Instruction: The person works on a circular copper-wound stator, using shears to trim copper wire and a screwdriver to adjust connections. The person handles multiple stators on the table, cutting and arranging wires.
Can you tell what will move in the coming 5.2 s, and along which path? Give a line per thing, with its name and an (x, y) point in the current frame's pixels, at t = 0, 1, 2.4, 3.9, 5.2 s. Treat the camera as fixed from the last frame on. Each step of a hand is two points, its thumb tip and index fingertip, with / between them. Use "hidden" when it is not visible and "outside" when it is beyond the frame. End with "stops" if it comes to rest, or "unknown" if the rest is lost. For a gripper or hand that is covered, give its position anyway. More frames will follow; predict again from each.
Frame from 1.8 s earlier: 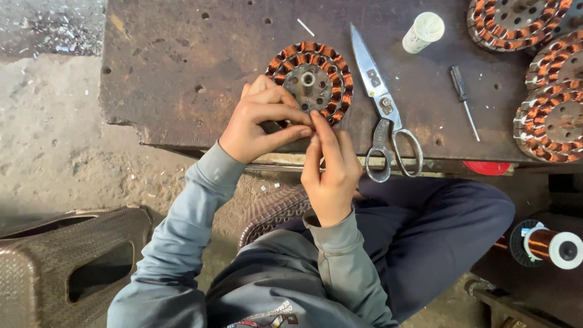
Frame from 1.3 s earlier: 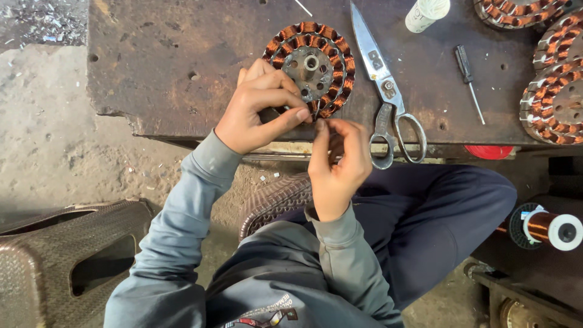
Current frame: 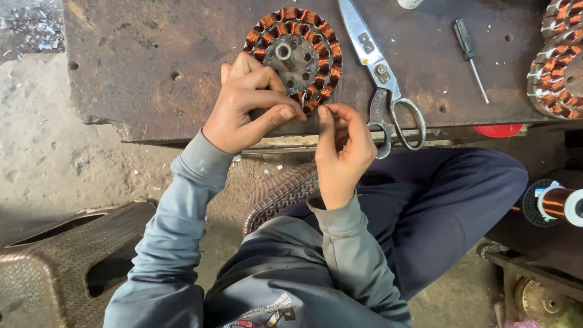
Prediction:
copper-wound circular stator: (291, 60) (285, 62) (280, 69) (285, 65) (283, 75)
left hand: (294, 117)/(297, 112) (281, 100)/(285, 101) (282, 104)/(285, 105) (290, 107)/(287, 102) (295, 136)/(291, 120)
right hand: (320, 111)/(326, 109) (301, 113)/(306, 106) (295, 118)/(295, 110) (300, 116)/(301, 103) (327, 115)/(325, 91)

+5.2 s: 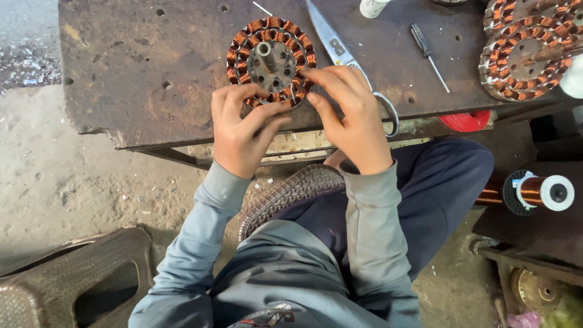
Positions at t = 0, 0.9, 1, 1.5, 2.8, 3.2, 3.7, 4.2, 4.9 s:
copper-wound circular stator: (271, 64) (270, 65) (271, 64) (275, 65) (284, 78) (272, 72) (274, 72) (279, 76) (279, 76)
left hand: (286, 122)/(281, 104) (285, 95)/(279, 89) (282, 95)/(278, 89) (274, 64)/(251, 45) (273, 98)/(277, 79) (276, 106)/(281, 85) (276, 100)/(272, 96) (301, 141)/(297, 135) (399, 269)/(403, 260)
right hand: (312, 96)/(308, 73) (306, 91)/(305, 89) (311, 88)/(307, 87) (306, 99)/(313, 107) (351, 96)/(362, 101) (355, 95)/(365, 99) (353, 95)/(364, 99) (350, 94)/(360, 95) (376, 81)/(384, 72)

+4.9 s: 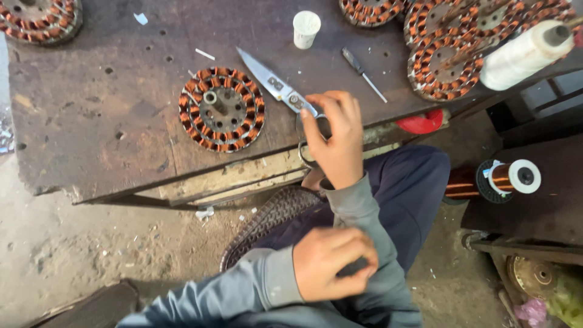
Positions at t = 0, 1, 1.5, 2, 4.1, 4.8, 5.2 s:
short white insulating sleeve: (205, 54) (205, 54) (205, 54) (205, 54) hidden (206, 58) (208, 35)
thin white stick: hidden hidden hidden (351, 42) hidden (275, 25) (275, 25)
left hand: (366, 273)/(366, 263) (355, 218)/(356, 210) unknown
right hand: (309, 110)/(313, 101) (328, 30)/(334, 19) (310, 22)/(326, 21) (376, 25)/(381, 42) (329, 73)/(335, 77) (297, 129)/(301, 120) (308, 108)/(307, 103)

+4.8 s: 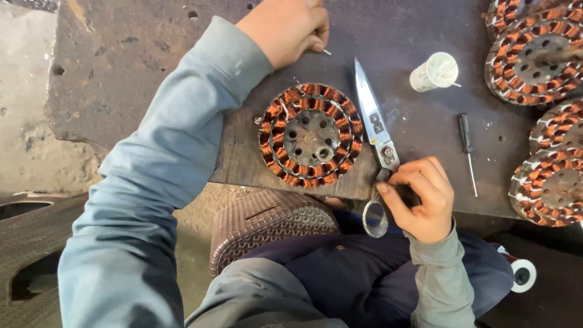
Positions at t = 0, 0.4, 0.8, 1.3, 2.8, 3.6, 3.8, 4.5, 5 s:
large steel shears: (387, 154) (387, 154) (387, 154) (387, 154) (387, 154) (407, 185) (446, 230) (328, 237) (307, 226)
short white insulating sleeve: (324, 50) (355, 37) (373, 81) hidden hidden hidden hidden hidden hidden
left hand: (323, 46)/(317, 36) (348, 41)/(349, 32) (362, 72)/(384, 41) (358, 70)/(367, 48) unknown
right hand: (382, 184)/(393, 180) (406, 167)/(409, 162) (395, 118)/(412, 101) (412, 85)/(419, 88) (401, 238)/(414, 233) (392, 235)/(410, 240) (423, 257)/(430, 262) (339, 299)/(354, 255) (328, 278)/(340, 251)

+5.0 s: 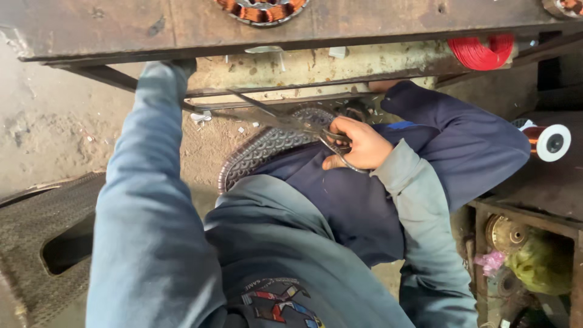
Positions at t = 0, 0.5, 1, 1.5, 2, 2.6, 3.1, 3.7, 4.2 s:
large steel shears: (296, 124) (282, 96) (265, 92) (265, 98) (265, 94) (262, 91) (269, 94) (273, 99) (455, 107)
left hand: (192, 12)/outside (232, 64)/(220, 53) (242, 71)/(221, 59) (241, 70)/(236, 66) (240, 68)/(230, 64) (239, 68)/(235, 60) (244, 68)/(228, 60) (225, 76)/(218, 68) (230, 139)/(225, 131)
right hand: (325, 169)/(334, 140) (292, 104)/(296, 132) (269, 122)/(278, 124) (272, 125)/(283, 130) (274, 120)/(284, 127) (278, 123)/(285, 126) (282, 122)/(291, 125) (296, 127)/(294, 122) (429, 157)/(449, 144)

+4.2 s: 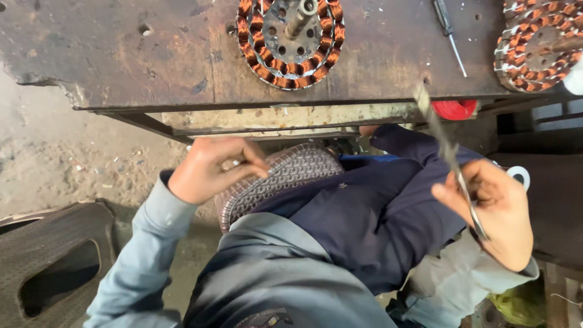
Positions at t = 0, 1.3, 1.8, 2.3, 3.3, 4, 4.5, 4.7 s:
large steel shears: (448, 153) (401, 44) stops
short white insulating sleeve: hidden hidden outside (418, 89) (463, 59) (360, 98) (350, 95) (348, 93)
left hand: (261, 172)/(258, 165) (322, 133)/(309, 107) (329, 100)/(337, 70) (361, 86)/(365, 74) (332, 63)/(334, 37) (334, 107)/(334, 95) (332, 102)/(328, 89) (332, 101)/(326, 90)
right hand: (429, 193)/(445, 183) (354, 142)/(366, 131) outside (421, 89)/(434, 77) (475, 60)/(481, 53) (361, 103)/(374, 92) (351, 97)/(366, 91) (348, 98)/(360, 89)

